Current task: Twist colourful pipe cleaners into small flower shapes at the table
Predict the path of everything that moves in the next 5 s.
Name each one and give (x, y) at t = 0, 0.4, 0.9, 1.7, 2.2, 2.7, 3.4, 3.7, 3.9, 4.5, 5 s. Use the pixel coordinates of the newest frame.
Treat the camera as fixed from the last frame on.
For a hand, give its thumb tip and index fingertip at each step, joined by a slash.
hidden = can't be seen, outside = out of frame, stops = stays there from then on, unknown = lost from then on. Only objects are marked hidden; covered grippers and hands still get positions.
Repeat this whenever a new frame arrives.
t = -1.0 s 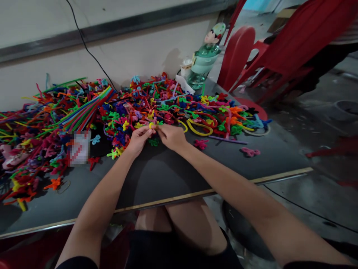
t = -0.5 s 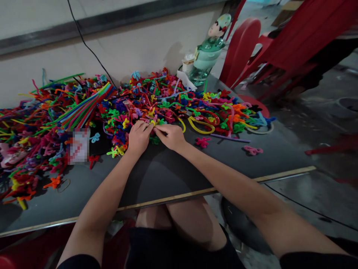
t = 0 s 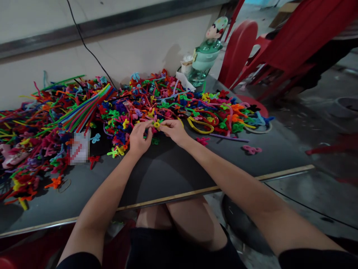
yellow pipe cleaner: (156, 125) (159, 134) (159, 134) (158, 135) (156, 130) (157, 135) (159, 132) (159, 133) (158, 132) (155, 126) (152, 127)
left hand: (149, 128)/(154, 122) (153, 134)/(160, 129) (152, 133)/(157, 131) (154, 134)/(158, 130) (153, 128)/(154, 134) (155, 134)/(154, 136) (159, 132)/(159, 131) (160, 133)/(157, 134) (158, 132)/(156, 136) (154, 125)/(154, 127) (148, 124)/(150, 131)
right hand: (157, 128)/(158, 130) (158, 134)/(161, 137) (159, 133)/(162, 137) (158, 137)/(158, 139) (159, 131)/(156, 133) (156, 136)/(157, 140) (160, 133)/(159, 137) (159, 132)/(160, 138) (157, 133)/(159, 138) (158, 128)/(164, 135) (159, 129)/(155, 128)

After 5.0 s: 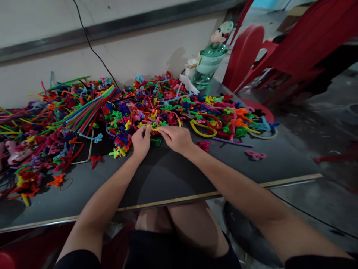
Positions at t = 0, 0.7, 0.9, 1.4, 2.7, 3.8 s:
yellow pipe cleaner: (154, 129) (168, 125) (161, 123) (160, 123) (160, 128) (162, 138)
left hand: (151, 125)/(152, 133) (159, 131)/(160, 140) (152, 127)/(155, 132) (154, 127)/(155, 130) (161, 132)/(161, 138) (159, 138)/(157, 140)
right hand: (161, 131)/(157, 130) (173, 125)/(173, 119) (173, 121)/(170, 118) (171, 122)/(167, 120) (163, 129)/(161, 134) (162, 139)/(161, 140)

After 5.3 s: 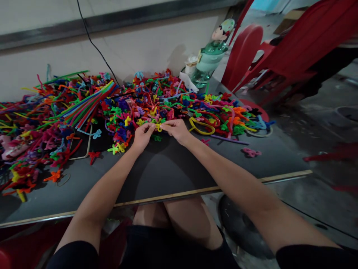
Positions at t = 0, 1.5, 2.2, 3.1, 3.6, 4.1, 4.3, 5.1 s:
yellow pipe cleaner: (158, 127) (156, 123) (161, 124) (166, 127) (168, 131) (167, 132) (168, 137) (170, 134)
yellow-handled scissors: (199, 126) (199, 126) (199, 126) (211, 102) (195, 121) (180, 139) (178, 139) (179, 135)
left hand: (157, 124)/(156, 129) (152, 125)/(154, 124) (150, 123)/(151, 124) (149, 121)/(149, 123) (155, 122)/(153, 127) stops
right hand: (159, 126)/(159, 128) (162, 124)/(158, 123) (176, 116)/(172, 113) (213, 103)/(223, 95) unknown

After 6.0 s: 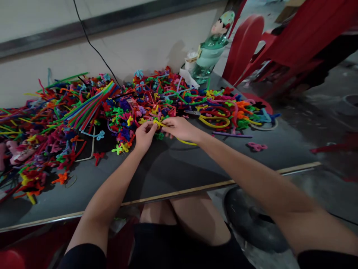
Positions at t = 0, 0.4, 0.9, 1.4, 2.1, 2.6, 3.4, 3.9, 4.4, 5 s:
yellow pipe cleaner: (161, 124) (157, 120) (161, 121) (163, 124) (161, 125) (160, 124) (160, 126) (166, 136) (162, 133) (163, 129)
left hand: (158, 124)/(157, 125) (153, 122)/(153, 122) (157, 122)/(157, 125) (162, 127)/(162, 128) (158, 126)/(159, 127) (158, 125)/(159, 127) (159, 127)/(159, 129) (159, 133)/(164, 131) (160, 133)/(158, 136) (161, 130)/(160, 129)
right hand: (160, 128)/(158, 130) (162, 120)/(159, 121) (169, 116)/(165, 113) (163, 121)/(162, 122) (160, 125)/(162, 129) (162, 124)/(161, 127) (160, 127)/(159, 128) (164, 136)/(164, 138) (165, 133)/(163, 134) (163, 130)/(162, 131)

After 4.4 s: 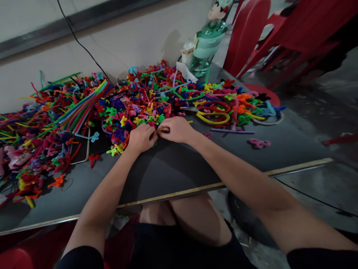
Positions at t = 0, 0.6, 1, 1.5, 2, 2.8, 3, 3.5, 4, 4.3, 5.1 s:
yellow pipe cleaner: (157, 132) (158, 128) (156, 131) (156, 130) (155, 129) (155, 122) (153, 125) (159, 127) (156, 125) (153, 122) (158, 133)
left hand: (155, 132)/(153, 136) (156, 130)/(155, 129) (154, 128)/(153, 132) (155, 125)/(155, 130) (154, 125)/(155, 130) (153, 124)/(154, 124) (152, 125)/(152, 125) (157, 126)/(156, 129) (154, 125)/(154, 127) (152, 124)/(154, 126) (154, 131)/(157, 130)
right hand: (160, 133)/(159, 133) (157, 129)/(157, 130) (156, 131)/(158, 133) (156, 129)/(158, 133) (156, 129)/(159, 132) (158, 124)/(156, 127) (158, 125)/(155, 125) (162, 116)/(162, 117) (157, 124)/(153, 126) (154, 126)/(153, 127) (157, 134)/(157, 136)

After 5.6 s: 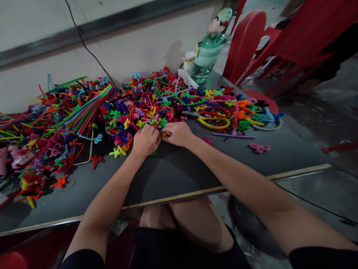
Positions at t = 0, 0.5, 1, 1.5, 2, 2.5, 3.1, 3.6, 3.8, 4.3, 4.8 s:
yellow pipe cleaner: (162, 134) (159, 133) (160, 131) (158, 132) (157, 127) (155, 128) (151, 125) (158, 127) (163, 131) (160, 129) (158, 128)
left hand: (159, 134)/(157, 137) (154, 130)/(152, 136) (158, 129)/(156, 135) (156, 129)/(157, 132) (157, 131)/(156, 124) (157, 132)/(157, 124) (148, 124)/(149, 126) (156, 126)/(155, 128) (163, 131)/(160, 132) (161, 129)/(157, 130) (157, 127)/(154, 128)
right hand: (162, 136)/(160, 136) (157, 132)/(155, 132) (160, 130)/(158, 130) (158, 133)/(159, 134) (157, 129)/(159, 132) (156, 128)/(165, 137) (162, 127)/(155, 123) (165, 120)/(161, 123) (164, 121)/(161, 124) (161, 127)/(158, 129) (161, 130)/(157, 130)

